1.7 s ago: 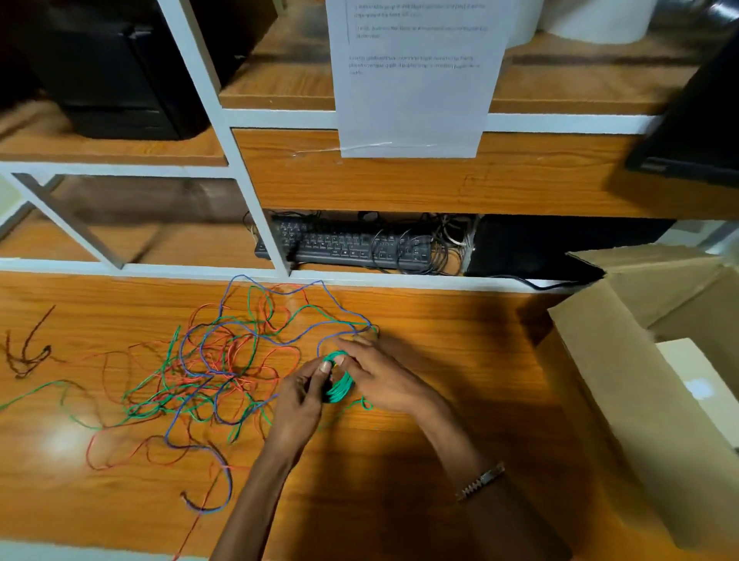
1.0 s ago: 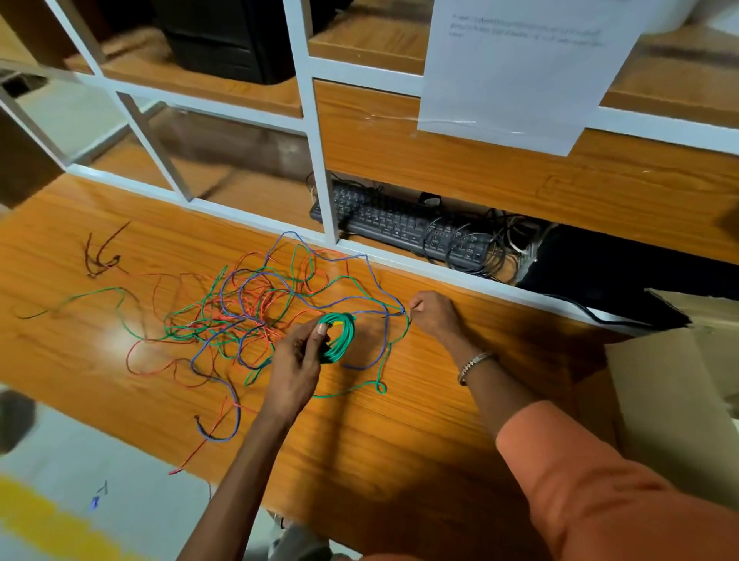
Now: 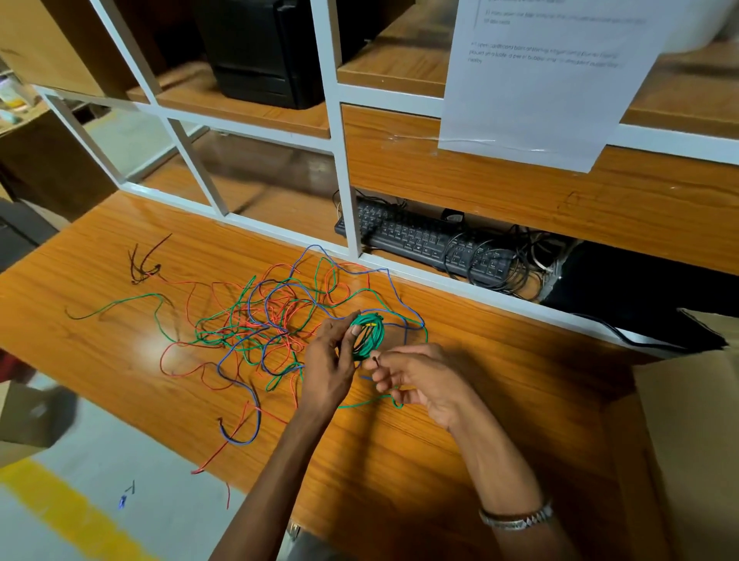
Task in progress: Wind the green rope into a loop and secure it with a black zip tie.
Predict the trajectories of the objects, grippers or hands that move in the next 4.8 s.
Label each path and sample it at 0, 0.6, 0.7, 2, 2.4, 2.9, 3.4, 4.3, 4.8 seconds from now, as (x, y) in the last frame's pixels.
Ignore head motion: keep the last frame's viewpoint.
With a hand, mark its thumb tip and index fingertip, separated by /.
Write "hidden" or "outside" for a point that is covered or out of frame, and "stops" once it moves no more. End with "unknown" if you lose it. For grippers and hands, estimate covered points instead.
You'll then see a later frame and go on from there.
green rope coil: (368, 334) (393, 336) (396, 335) (386, 345) (385, 350) (386, 355) (391, 358) (393, 369) (395, 370)
black zip tie: (375, 360) (381, 353) (386, 352) (339, 365) (339, 366) (344, 366) (369, 357) (377, 358) hidden
left hand: (355, 327)/(360, 317) (377, 339)/(385, 315) (379, 341)/(388, 318) (378, 350)/(376, 329) (379, 352)/(378, 330) (386, 358)/(382, 337) (388, 357)/(389, 344) (390, 363)/(390, 351) (389, 367)/(390, 356)
right hand: (373, 359)/(367, 368) (385, 347)/(380, 353) (390, 345)/(382, 348) (393, 365)/(384, 356) (387, 352)/(391, 348) (393, 352)/(394, 348) (401, 345)/(402, 340) (403, 349)/(405, 338) (407, 356)/(416, 341)

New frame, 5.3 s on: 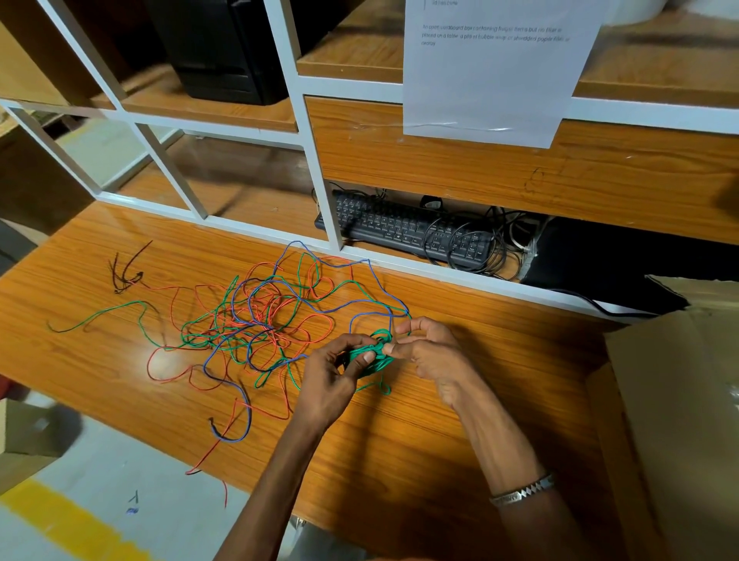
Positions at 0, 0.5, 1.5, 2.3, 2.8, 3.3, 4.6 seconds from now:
green rope coil: (373, 353) (367, 352) (354, 339) (349, 326) (358, 333) (362, 330) (362, 324)
black zip tie: hidden hidden (346, 313) (340, 301) (351, 305) (360, 303) hidden
left hand: (371, 353)/(374, 345) (366, 349)/(367, 338) (346, 337)/(346, 323) (342, 323)/(339, 302) (351, 322)/(347, 304) (352, 321)/(354, 301) (358, 319)/(362, 298)
right hand: (385, 348)/(394, 331) (375, 342)/(373, 334) (362, 353)/(366, 335) (362, 314)/(354, 299) (360, 308)/(371, 282) (364, 312)/(370, 290) (368, 313)/(368, 306)

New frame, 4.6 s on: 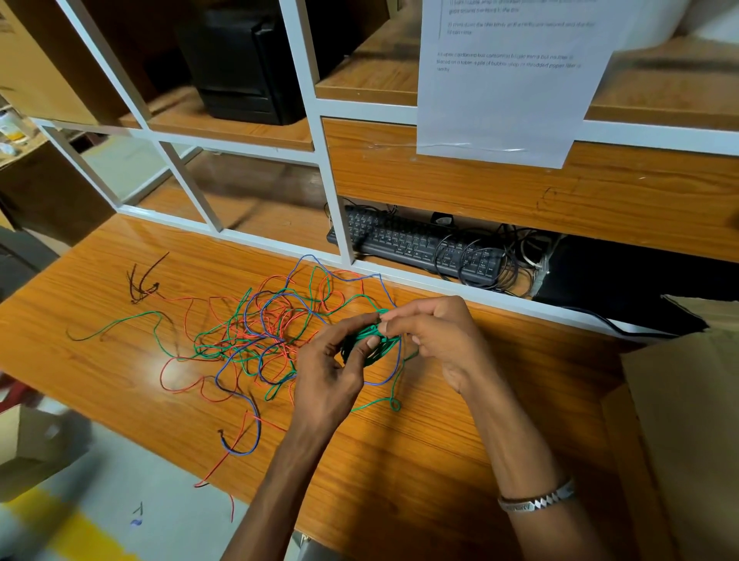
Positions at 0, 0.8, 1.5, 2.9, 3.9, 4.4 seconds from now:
green rope coil: (374, 340) (371, 349) (384, 352) (377, 364) (388, 359) (456, 324)
black zip tie: hidden hidden (383, 320) (379, 329) (392, 339) (464, 316)
left hand: (371, 335)/(375, 313) (369, 343)/(370, 328) (368, 339)/(377, 324) (369, 347)/(369, 340) (374, 344)/(373, 335) (397, 346)/(403, 344)
right hand: (380, 329)/(381, 321) (375, 329)/(376, 319) (380, 307)/(385, 305) (378, 310)/(383, 309) (395, 356)/(395, 333) (459, 328)/(468, 323)

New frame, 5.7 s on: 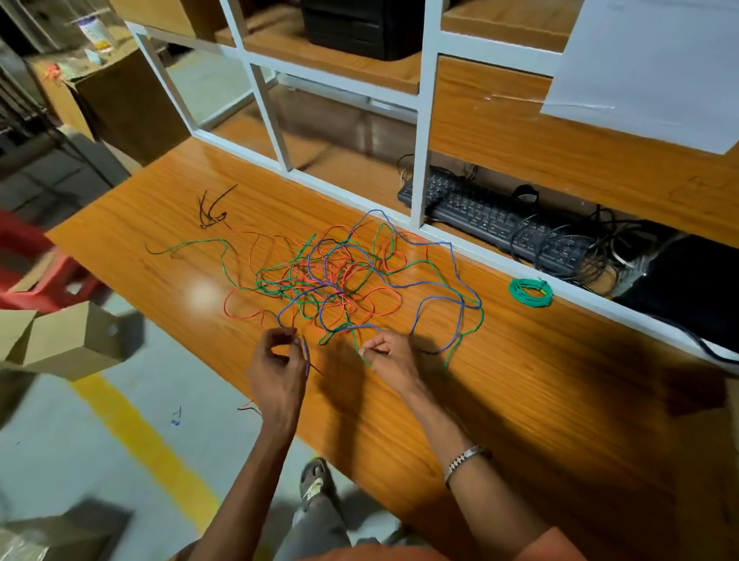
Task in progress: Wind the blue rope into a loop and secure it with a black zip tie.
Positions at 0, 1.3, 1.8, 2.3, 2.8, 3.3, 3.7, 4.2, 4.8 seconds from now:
blue rope: (358, 289) (338, 252) (362, 278) (385, 293) (379, 298) (396, 278) (407, 296) (398, 299) (414, 306)
left hand: (296, 340)/(294, 332) (271, 213)/(269, 236) (322, 253)/(325, 276) (363, 290)/(356, 323) (358, 252)/(368, 269) (347, 252)/(357, 260) (398, 291)/(378, 318) (400, 258)/(387, 297) (403, 282)/(415, 269)
right hand: (363, 355)/(366, 352) (404, 281)/(401, 286) (401, 276)/(392, 284) (475, 228)/(448, 204) (390, 321)/(368, 328) (430, 259)/(429, 287) (534, 270)/(523, 262) (410, 288)/(382, 355) (424, 280)/(405, 337)

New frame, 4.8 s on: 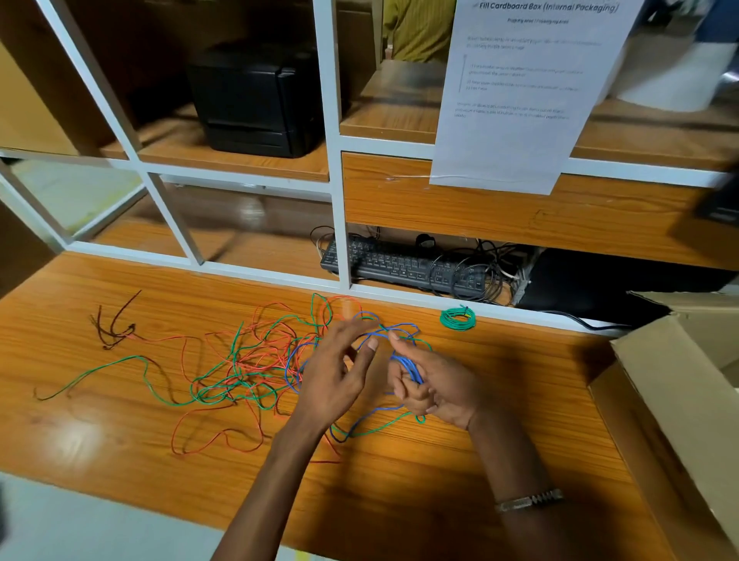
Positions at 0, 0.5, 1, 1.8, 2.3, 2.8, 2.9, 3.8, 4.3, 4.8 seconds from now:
blue rope: (395, 359) (401, 349) (403, 334) (384, 368) (401, 324) (399, 342) (399, 342) (412, 313) (419, 348) (410, 344)
left hand: (374, 341)/(380, 327) (355, 324)/(353, 346) (374, 338)/(376, 364) (377, 352)/(358, 348) (361, 333)/(358, 358) (388, 340)/(384, 341) (388, 341)/(386, 338) (381, 324)/(359, 350) (399, 330)/(386, 332) (390, 327)/(371, 340)
right hand: (394, 333)/(396, 389) (419, 313)/(420, 349) (449, 286)/(449, 317) (372, 340)/(368, 407) (434, 282)/(410, 277) (419, 313)/(405, 314) (405, 322)/(399, 332) (459, 261)/(425, 248) (411, 321)/(418, 371) (408, 308)/(404, 375)

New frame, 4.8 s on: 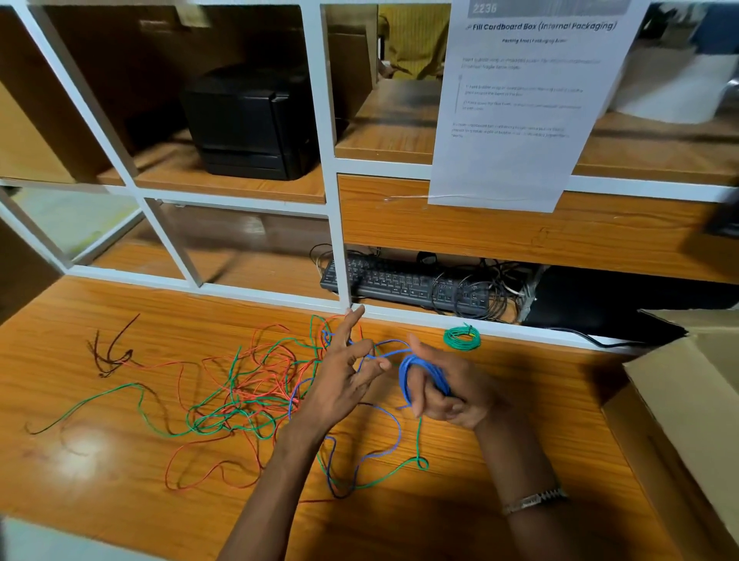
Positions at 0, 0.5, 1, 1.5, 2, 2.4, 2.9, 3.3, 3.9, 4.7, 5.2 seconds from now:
blue rope: (410, 376) (437, 326) (406, 368) (422, 368) (468, 323) (414, 372) (420, 355) (463, 313) (417, 389) (473, 308) (434, 388)
left hand: (389, 357)/(370, 370) (387, 351)/(379, 366) (397, 374)/(369, 363) (365, 343)/(352, 358) (385, 366)/(372, 377) (394, 353)/(379, 352) (351, 335)/(348, 356) (393, 359)/(390, 362) (392, 361)/(384, 347) (422, 376)/(403, 386) (409, 371)/(400, 353)
right hand: (407, 341)/(405, 412) (470, 284)/(442, 276) (412, 344)/(415, 373) (418, 322)/(407, 398) (501, 282)/(476, 270) (395, 327)/(391, 379) (425, 306)/(399, 371) (482, 279)/(455, 271) (392, 339)/(386, 425) (482, 279)/(457, 271) (403, 332)/(405, 397)

